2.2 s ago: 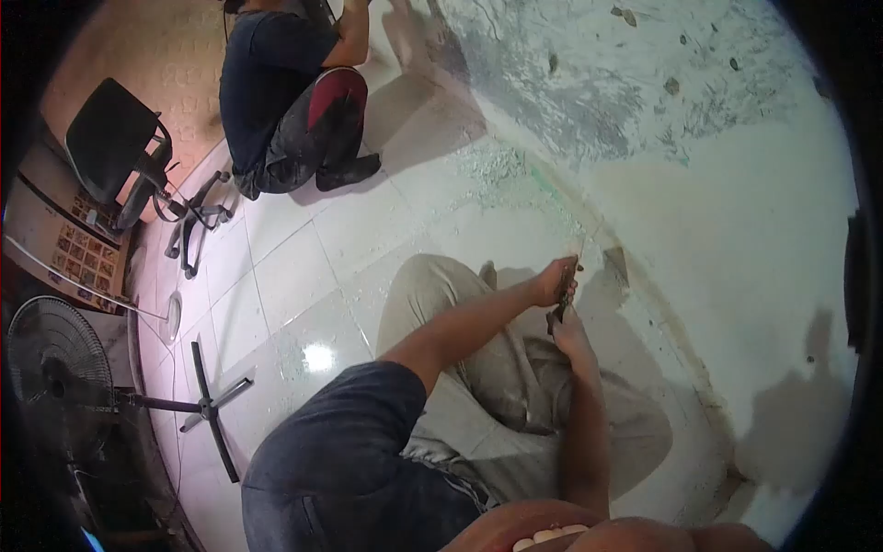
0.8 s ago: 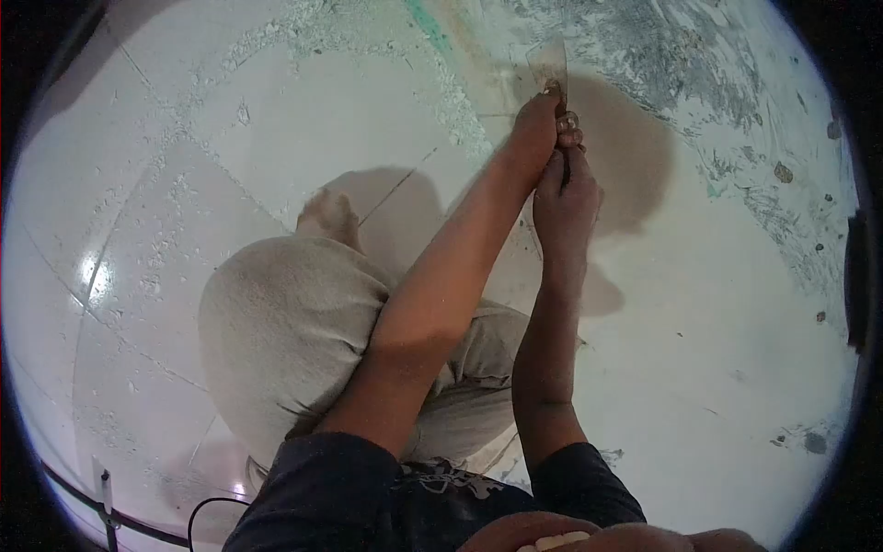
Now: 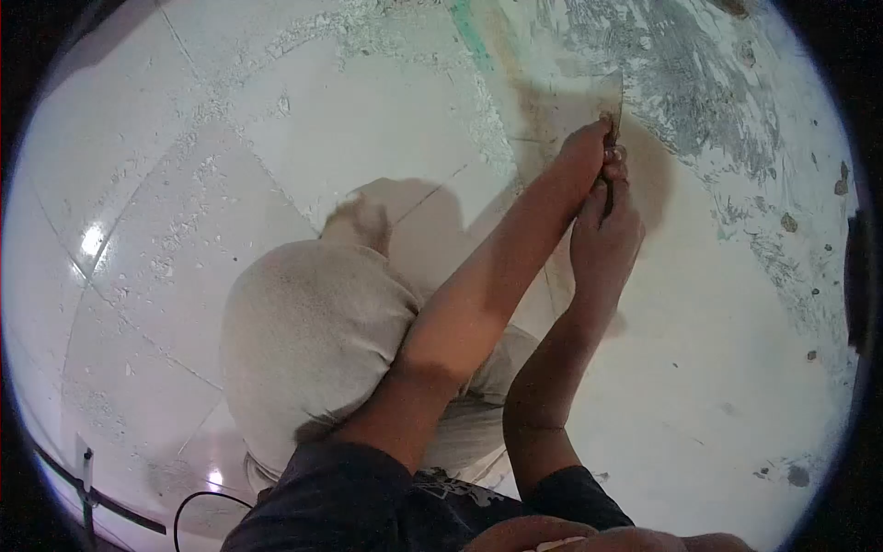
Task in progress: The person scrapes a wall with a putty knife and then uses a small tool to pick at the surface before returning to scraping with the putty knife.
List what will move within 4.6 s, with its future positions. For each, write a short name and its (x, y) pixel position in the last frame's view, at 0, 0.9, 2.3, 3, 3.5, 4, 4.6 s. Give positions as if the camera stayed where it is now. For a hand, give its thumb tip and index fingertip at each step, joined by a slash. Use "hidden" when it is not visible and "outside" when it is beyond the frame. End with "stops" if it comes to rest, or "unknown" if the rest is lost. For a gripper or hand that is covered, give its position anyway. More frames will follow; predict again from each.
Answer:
metal putty knife with dark handle: (608, 120) (603, 125) (616, 143) (614, 146) (620, 152) (615, 152) (604, 155)
left hand: (603, 105)/(614, 127) (601, 116)/(611, 134) (608, 131)/(625, 161) (608, 145)/(631, 175) (616, 161)/(633, 186) (614, 157)/(629, 182) (606, 159)/(624, 179)
right hand: (607, 177)/(608, 160) (596, 191)/(601, 179) (619, 206)/(629, 170) (616, 222)/(627, 187) (617, 209)/(630, 177) (615, 204)/(627, 173) (600, 196)/(610, 168)

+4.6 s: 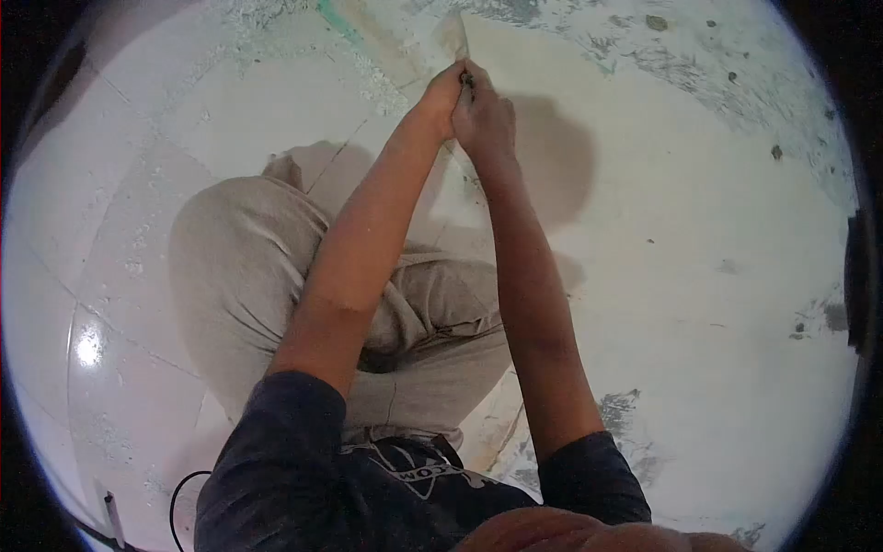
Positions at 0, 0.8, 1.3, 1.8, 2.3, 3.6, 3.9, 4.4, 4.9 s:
metal putty knife with dark handle: (459, 57) (462, 53) (406, 24) (466, 62) (459, 59) (463, 66) (456, 64) (426, 52) (462, 68)
left hand: (466, 61)/(491, 70) (468, 54)/(483, 70) (411, 29)/(432, 34) (469, 66)/(483, 80) (466, 61)/(477, 78) (465, 68)/(476, 85) (460, 67)/(473, 85) (422, 50)/(438, 59) (467, 70)/(482, 84)
right hand: (466, 87)/(469, 64) (460, 85)/(469, 69) (418, 52)/(416, 34) (466, 99)/(472, 74) (457, 100)/(470, 70) (457, 98)/(469, 77) (455, 94)/(465, 76) (414, 85)/(424, 60) (458, 98)/(472, 77)

